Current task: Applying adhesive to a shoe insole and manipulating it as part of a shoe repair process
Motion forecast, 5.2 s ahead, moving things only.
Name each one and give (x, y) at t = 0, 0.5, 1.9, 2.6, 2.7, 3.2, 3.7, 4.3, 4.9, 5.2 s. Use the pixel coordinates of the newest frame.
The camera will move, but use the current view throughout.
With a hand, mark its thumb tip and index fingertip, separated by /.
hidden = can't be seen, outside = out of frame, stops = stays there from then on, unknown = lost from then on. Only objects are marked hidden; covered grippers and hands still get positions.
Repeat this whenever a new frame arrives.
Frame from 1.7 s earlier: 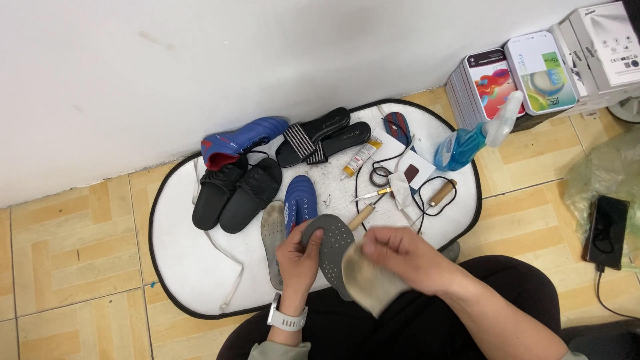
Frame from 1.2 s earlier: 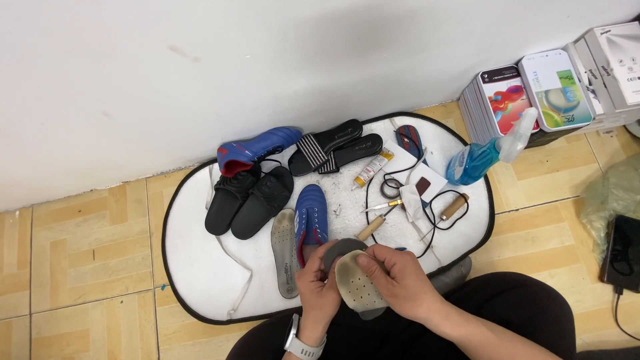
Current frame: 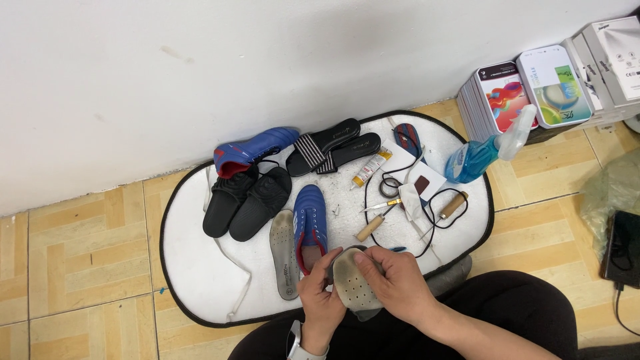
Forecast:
dark gray perforated insole: (355, 281) (356, 282) (358, 281) (359, 279) (361, 278) (357, 272) (354, 267) (339, 254) stops
worn beige perforated insole: (356, 281) (356, 281) (355, 284) (359, 283) (359, 281) (359, 287) (347, 274) (338, 260) stops
left hand: (348, 268)/(340, 250) (349, 269)/(341, 252) (351, 270)/(340, 250) (361, 277)/(347, 248) (356, 281)/(348, 248) (346, 268)/(344, 249) (321, 259)/(325, 253) (283, 254)/(290, 244) (283, 255)/(289, 243) (291, 257)/(295, 248)
right hand: (356, 257)/(361, 278) (356, 257)/(361, 278) (352, 261)/(353, 280) (356, 258)/(357, 277) (356, 258)/(360, 280) (355, 262)/(368, 284) (353, 286)/(370, 293) (368, 267)/(371, 276) (368, 266)/(390, 274) (390, 291)/(419, 282)

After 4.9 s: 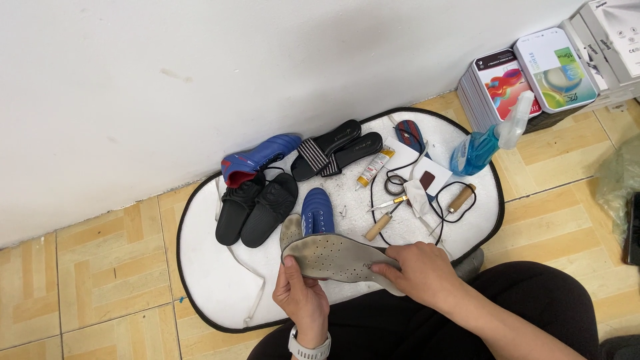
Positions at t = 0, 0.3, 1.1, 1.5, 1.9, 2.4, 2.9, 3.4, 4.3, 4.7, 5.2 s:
dark gray perforated insole: (340, 256) (339, 257) (358, 275) hidden hidden hidden hidden (393, 271) (385, 273) (379, 269) (395, 283)
worn beige perforated insole: (340, 260) (339, 260) (358, 277) (346, 281) (311, 256) (319, 258) (329, 261) (393, 275) (385, 276) (379, 271) (397, 286)
left hand: (288, 260)/(293, 249) (296, 262)/(299, 253) (347, 262)/(343, 258) (334, 264)/(324, 258) (283, 236)/(281, 229) unknown
right hand: (372, 267)/(395, 274) (396, 291)/(425, 280) (361, 271)/(370, 268) (398, 274)/(396, 249) (638, 251)/outside (592, 250)/(593, 252) (493, 275)/(512, 286) (386, 253)/(379, 233) (372, 248)/(378, 253) (370, 256)/(388, 260) (383, 274)/(404, 270)

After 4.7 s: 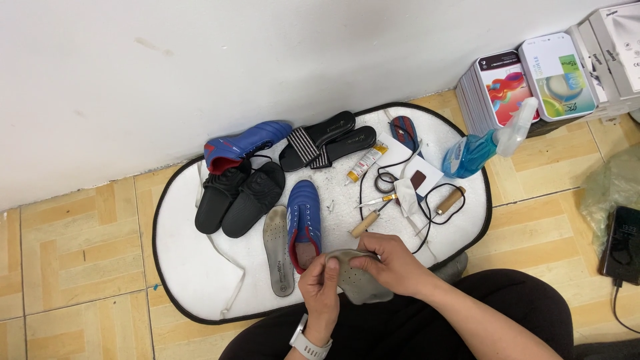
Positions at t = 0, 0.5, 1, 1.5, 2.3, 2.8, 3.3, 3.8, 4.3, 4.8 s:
dark gray perforated insole: (358, 275) (373, 290) (356, 268) (350, 234) (355, 232) (377, 243) (372, 252) (368, 260) (379, 270) (378, 277)
worn beige perforated insole: (358, 277) (375, 293) (356, 270) (349, 238) (354, 236) (375, 247) (359, 255) (367, 262) (378, 274) (377, 281)
left hand: (339, 264)/(340, 263) (359, 267)/(358, 264) (336, 258)/(338, 253) (297, 251)/(297, 238) (301, 251)/(302, 238) (350, 268)/(349, 253) (349, 261)/(348, 274) (356, 266)/(353, 276) (368, 277)/(366, 274) (367, 268)/(357, 284)
right hand: (349, 261)/(368, 266) (361, 279)/(384, 276) (376, 281)/(381, 271) (393, 218)/(389, 214) (399, 215)/(399, 212) (400, 208)/(405, 183) (362, 243)/(359, 234) (369, 233)/(368, 228) (367, 235)/(367, 229) (369, 228)/(368, 234)

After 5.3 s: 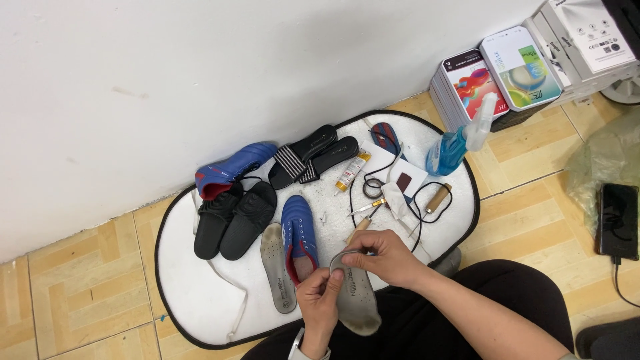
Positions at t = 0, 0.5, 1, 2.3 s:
left hand: (340, 271)/(341, 286) (332, 271)/(334, 282) (335, 274)/(334, 271) (323, 271)/(324, 270)
right hand: (343, 262)/(340, 257) (341, 267)/(341, 270) (339, 274)/(365, 280) (355, 292)/(359, 280)

